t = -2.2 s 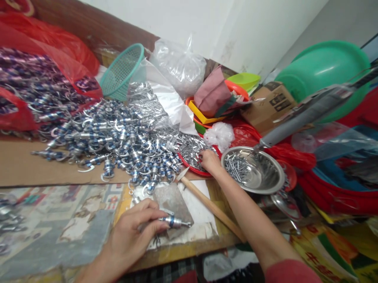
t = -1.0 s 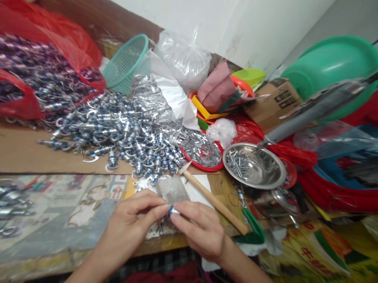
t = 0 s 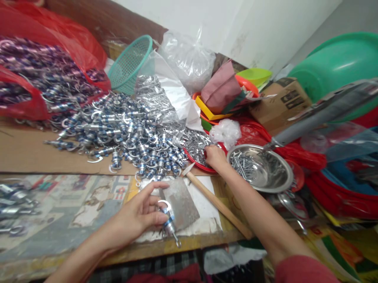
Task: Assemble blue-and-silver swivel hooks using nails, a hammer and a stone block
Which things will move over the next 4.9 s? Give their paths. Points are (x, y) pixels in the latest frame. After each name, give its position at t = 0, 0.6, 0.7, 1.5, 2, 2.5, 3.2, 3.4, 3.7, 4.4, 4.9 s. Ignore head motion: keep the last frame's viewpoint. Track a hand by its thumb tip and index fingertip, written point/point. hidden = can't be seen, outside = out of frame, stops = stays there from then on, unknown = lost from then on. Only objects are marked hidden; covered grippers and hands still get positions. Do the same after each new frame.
wooden-handled hammer: (215, 200) (215, 200) (215, 200) (213, 202) (216, 226) (209, 191) stops
blue-and-silver swivel hook: (168, 222) (168, 223) (168, 224) (168, 223) (169, 222) (171, 219) (174, 215) (170, 211) (172, 213) (176, 220) (171, 221)
left hand: (170, 216)/(168, 189) (169, 217)/(169, 188) (169, 218)/(169, 188) (169, 217)/(169, 186) (170, 218)/(166, 183) (168, 214)/(167, 216) (167, 213)/(173, 201) (168, 212)/(174, 199) (171, 215)/(179, 215) (174, 224)/(177, 216) (171, 215)/(168, 187)
right hand: (204, 155)/(204, 152) (180, 215)/(170, 215) (176, 220)/(169, 216) (206, 201)/(204, 190) (227, 243)/(205, 226) (202, 177)/(197, 172) (193, 176)/(190, 174) (174, 213)/(170, 213) (177, 219)/(175, 212) (183, 227)/(175, 223) (214, 159)/(207, 155)

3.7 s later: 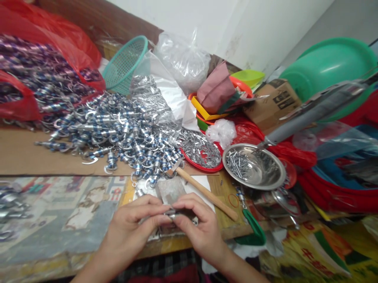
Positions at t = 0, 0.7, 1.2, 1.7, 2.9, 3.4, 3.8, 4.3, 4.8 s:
blue-and-silver swivel hook: (169, 212) (173, 219) (167, 220) stops
left hand: (167, 214)/(175, 214) (171, 223)/(173, 214) (167, 214)/(165, 187) (164, 216)/(162, 182) (166, 213)/(163, 184) (165, 214)/(164, 184) (167, 215)/(168, 192) (167, 213)/(163, 182) (166, 214)/(163, 182)
right hand: (174, 218)/(172, 211) (179, 225)/(172, 221) (211, 158)/(204, 155) (201, 157)/(202, 154) (183, 189)/(176, 189) (174, 223)/(166, 212) (178, 213)/(166, 203) (168, 208)/(160, 207) (166, 206)/(158, 206)

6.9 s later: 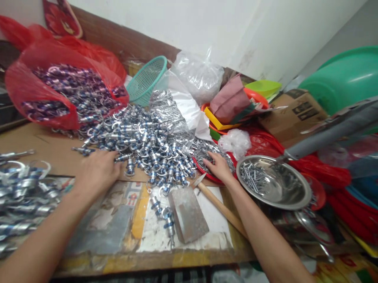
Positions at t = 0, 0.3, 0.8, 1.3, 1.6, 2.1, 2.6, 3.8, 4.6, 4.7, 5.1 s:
blue-and-silver swivel hook: (120, 158) (120, 164) (139, 176) (181, 217) (180, 220) (185, 231) (188, 238) (183, 237) (182, 237) (181, 235) (180, 232)
left hand: (125, 157)/(122, 161) (123, 165)/(117, 162) (138, 178)/(135, 175) (178, 217)/(178, 206) (178, 219)/(183, 214) (181, 229)/(191, 221) (183, 234)/(193, 232) (180, 231)/(175, 210) (186, 229)/(183, 192) (185, 228)/(182, 192) (180, 226)/(177, 187)
right hand: (204, 160)/(203, 153) (201, 162)/(198, 160) (216, 164)/(212, 161) (184, 216)/(186, 204) (184, 221)/(188, 210) (194, 231)/(194, 224) (198, 237)/(196, 233) (185, 249)/(178, 238) (223, 170)/(218, 166) (214, 180)/(210, 177) (188, 220)/(181, 224)

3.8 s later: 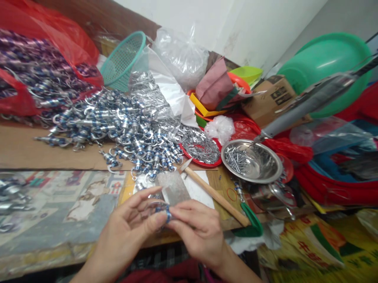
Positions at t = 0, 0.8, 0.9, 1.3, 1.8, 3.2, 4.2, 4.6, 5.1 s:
wooden-handled hammer: (213, 193) (213, 193) (213, 193) (213, 193) (213, 193) (206, 187) (201, 183) stops
blue-and-silver swivel hook: (166, 212) (166, 214) (165, 213) (165, 211) (164, 212) (166, 208) (168, 202) (169, 205) (169, 206)
left hand: (165, 210)/(161, 192) (171, 207)/(169, 176) (170, 206)/(168, 176) (165, 206)/(163, 172) (163, 205)/(163, 172) (164, 202)/(164, 201) (166, 203)/(169, 186) (166, 204)/(172, 203) (166, 197)/(168, 204)
right hand: (170, 224)/(163, 216) (209, 154)/(204, 151) (199, 163)/(196, 161) (174, 200)/(167, 204) (167, 196)/(164, 193) (195, 174)/(190, 167) (176, 192)/(173, 194) (173, 207)/(177, 196) (184, 212)/(166, 208)

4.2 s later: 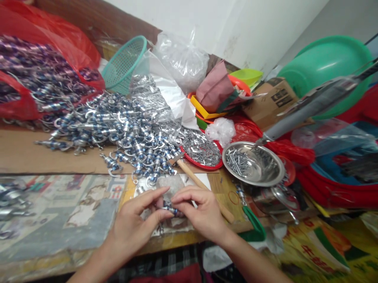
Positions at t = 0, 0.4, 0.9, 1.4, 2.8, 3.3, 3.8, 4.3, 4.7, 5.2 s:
wooden-handled hammer: (203, 187) (203, 187) (203, 187) (203, 187) (203, 187) (201, 188) (216, 208) (214, 219) (206, 184) (204, 179)
blue-and-silver swivel hook: (169, 208) (170, 210) (170, 212) (168, 210) (166, 216) (166, 216) (165, 217) (166, 217) (166, 212) (172, 209)
left hand: (167, 209)/(170, 190) (167, 210)/(173, 209) (167, 202)/(169, 210) (168, 206)/(159, 182) (164, 210)/(165, 179) (165, 211)/(165, 180) (165, 210)/(164, 179) (166, 209)/(164, 177) (164, 206)/(165, 208) (167, 208)/(172, 203)
right hand: (177, 197)/(174, 199) (174, 213)/(179, 202) (186, 218)/(167, 215) (200, 168)/(196, 166) (169, 203)/(166, 211) (188, 181)/(183, 173) (212, 210)/(203, 192) (212, 217)/(195, 203) (197, 166)/(192, 161) (197, 160)/(195, 158)

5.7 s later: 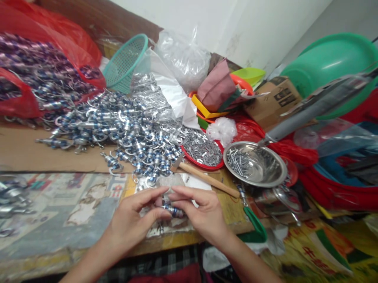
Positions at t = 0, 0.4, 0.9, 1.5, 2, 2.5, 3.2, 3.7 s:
blue-and-silver swivel hook: (171, 209) (167, 208) (174, 211) (171, 210) (164, 212) (166, 218) (165, 214) (164, 213)
left hand: (167, 208)/(171, 190) (168, 208)/(176, 209) (167, 206)/(170, 210) (166, 207)/(171, 213) (166, 216)/(159, 185) (168, 217)/(164, 180) (165, 214)/(164, 178) (165, 215)/(168, 186)
right hand: (177, 201)/(169, 189) (178, 206)/(171, 186) (178, 220)/(176, 201) (184, 231)/(172, 221) (178, 211)/(169, 208) (209, 154)/(201, 154) (176, 196)/(169, 199) (175, 220)/(163, 213)

